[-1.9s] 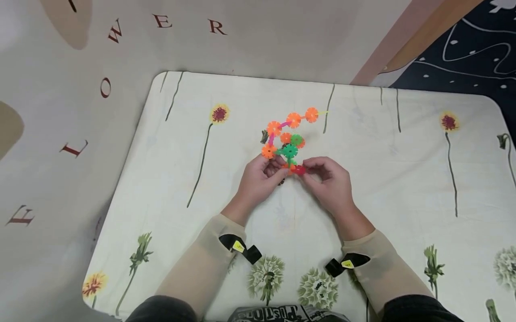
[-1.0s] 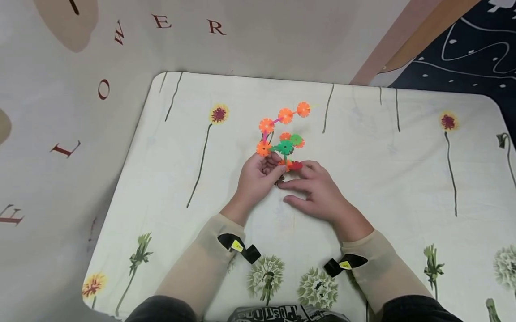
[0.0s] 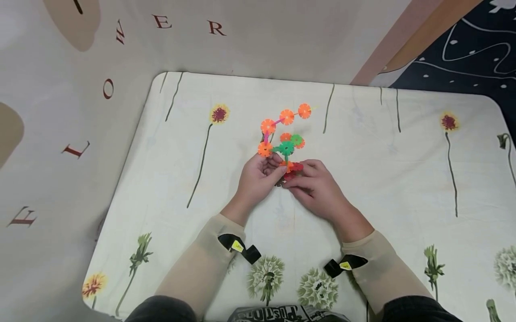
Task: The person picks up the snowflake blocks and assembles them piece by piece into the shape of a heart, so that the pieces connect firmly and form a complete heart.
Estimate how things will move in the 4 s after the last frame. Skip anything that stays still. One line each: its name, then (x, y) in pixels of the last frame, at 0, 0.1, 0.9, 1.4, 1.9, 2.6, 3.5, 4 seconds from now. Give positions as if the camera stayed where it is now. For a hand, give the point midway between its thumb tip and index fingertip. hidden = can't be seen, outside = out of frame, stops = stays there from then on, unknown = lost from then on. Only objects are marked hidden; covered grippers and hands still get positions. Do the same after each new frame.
red snowflake block: (289, 177) (290, 177) (300, 172) (306, 168) (310, 165) (309, 167) (308, 168) (304, 168)
right hand: (281, 187) (281, 187) (287, 184) (301, 171) (309, 163) (306, 165) (304, 168) (300, 169)

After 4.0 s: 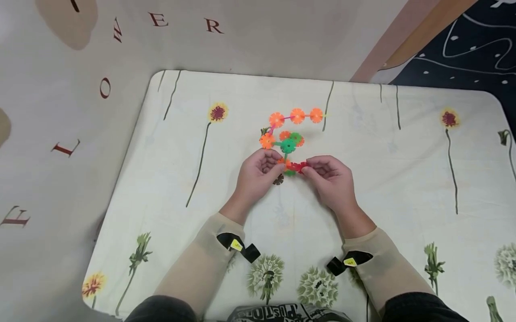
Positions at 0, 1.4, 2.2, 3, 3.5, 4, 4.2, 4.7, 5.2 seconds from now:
red snowflake block: (302, 166) (290, 166) (290, 164) (290, 167) stops
light green snowflake block: (289, 172) hidden (298, 177) (300, 169) (299, 171) stops
right hand: (298, 168) (285, 180) (286, 178) (296, 172) (294, 174) stops

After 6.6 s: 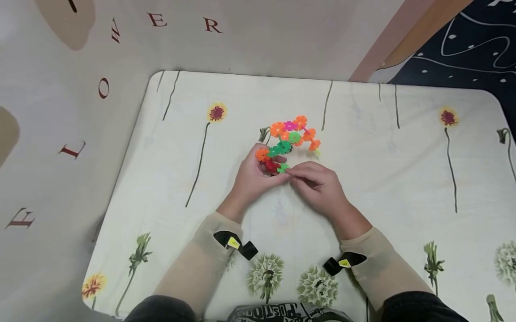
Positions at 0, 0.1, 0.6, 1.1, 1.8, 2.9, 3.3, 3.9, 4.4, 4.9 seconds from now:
multicolored snowflake block chain: (283, 147) (281, 146) (268, 137) (266, 137) (272, 140) (278, 141) (279, 141) (282, 146) (282, 146) (277, 140)
red snowflake block: (273, 166) (272, 165) (265, 158) (263, 157) (270, 160) (273, 162) stops
light green snowflake block: (283, 168) (283, 167) (278, 159) (277, 157) (283, 161) (286, 163) (287, 164) (287, 167) (288, 168) (286, 164)
brown snowflake block: hidden hidden (277, 178) (281, 188) (299, 165) stops
left hand: (274, 165) (273, 163) (268, 157) (266, 155) (272, 159) (275, 163) (276, 164) (276, 166) (279, 167) (275, 160)
right hand: (283, 177) (286, 174) (274, 188) (275, 196) (297, 167) (295, 168) (295, 168) (293, 170) (293, 171) (280, 170)

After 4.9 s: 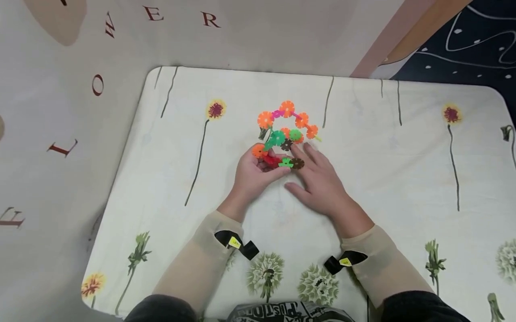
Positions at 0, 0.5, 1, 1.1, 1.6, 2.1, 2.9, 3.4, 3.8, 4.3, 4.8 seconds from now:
brown snowflake block: (287, 145) hidden hidden hidden (307, 158) (307, 159) (305, 160) stops
right hand: (280, 168) (278, 183) (288, 165) (289, 166) (305, 157) (304, 157) (299, 161) stops

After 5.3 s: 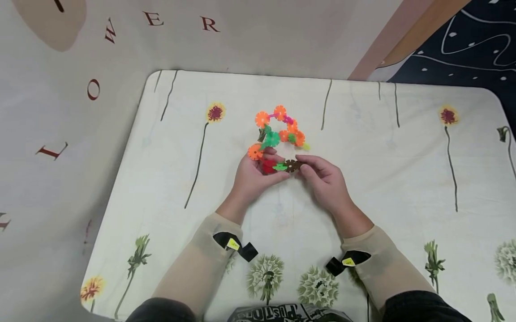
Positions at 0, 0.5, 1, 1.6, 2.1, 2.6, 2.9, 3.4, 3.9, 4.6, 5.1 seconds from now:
multicolored snowflake block chain: (272, 138) (272, 137) (260, 132) (262, 132) (257, 131) (258, 131) (257, 130) (259, 131) (263, 131) stops
red snowflake block: (268, 166) (265, 164) (256, 159) (257, 160) (255, 159) (255, 159) (255, 159) (255, 158) (258, 160) stops
light green snowflake block: (280, 167) (276, 166) (268, 160) (269, 160) (267, 159) (267, 159) (267, 160) (267, 159) (269, 161) (271, 162) (271, 166)
brown snowflake block: (290, 165) (287, 164) (278, 157) (279, 157) (277, 156) (276, 156) (277, 155) (278, 156) (280, 159) stops
brown snowflake block: (298, 165) (297, 166) (289, 159) (290, 160) (287, 157) (288, 158) (288, 158) (288, 158) (290, 161) stops
light green snowflake block: (292, 138) (292, 138) (292, 143) (292, 148) (292, 152) (293, 169) (298, 168) (301, 162) (302, 161) (300, 164) (301, 165)
orange snowflake block: hidden hidden hidden (298, 153) hidden hidden hidden (293, 170) stops
left hand: (275, 160) (275, 159) (268, 154) (268, 155) (266, 154) (266, 154) (266, 154) (267, 155) (269, 157) (270, 160) (270, 164)
right hand: (292, 164) (289, 163) (286, 168) (285, 169) (284, 169) (283, 171) (287, 167) (295, 160) (297, 160) (293, 163) (294, 166)

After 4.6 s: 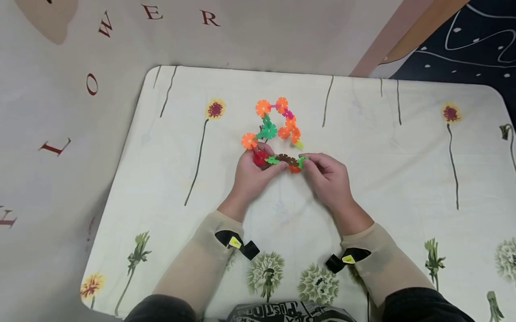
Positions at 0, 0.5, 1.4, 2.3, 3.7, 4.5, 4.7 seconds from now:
red snowflake block: (260, 158) (260, 162) (260, 160) (253, 159) (246, 153) stops
light green snowflake block: (272, 160) (272, 163) (272, 161) (264, 163) (258, 156) stops
brown snowflake block: (282, 157) (283, 160) (282, 158) (272, 167) (267, 160) stops
brown snowflake block: (292, 161) (293, 162) (291, 162) (284, 168) (277, 163) stops
light green snowflake block: (302, 162) (304, 163) (303, 163) (296, 168) (289, 164) stops
orange snowflake block: (295, 168) (295, 168) (295, 168) hidden (303, 162) stops
left hand: (272, 157) (272, 162) (274, 159) (281, 169) (273, 161) stops
right hand: (295, 161) (296, 163) (293, 164) (290, 171) (299, 160) (294, 165) (293, 165)

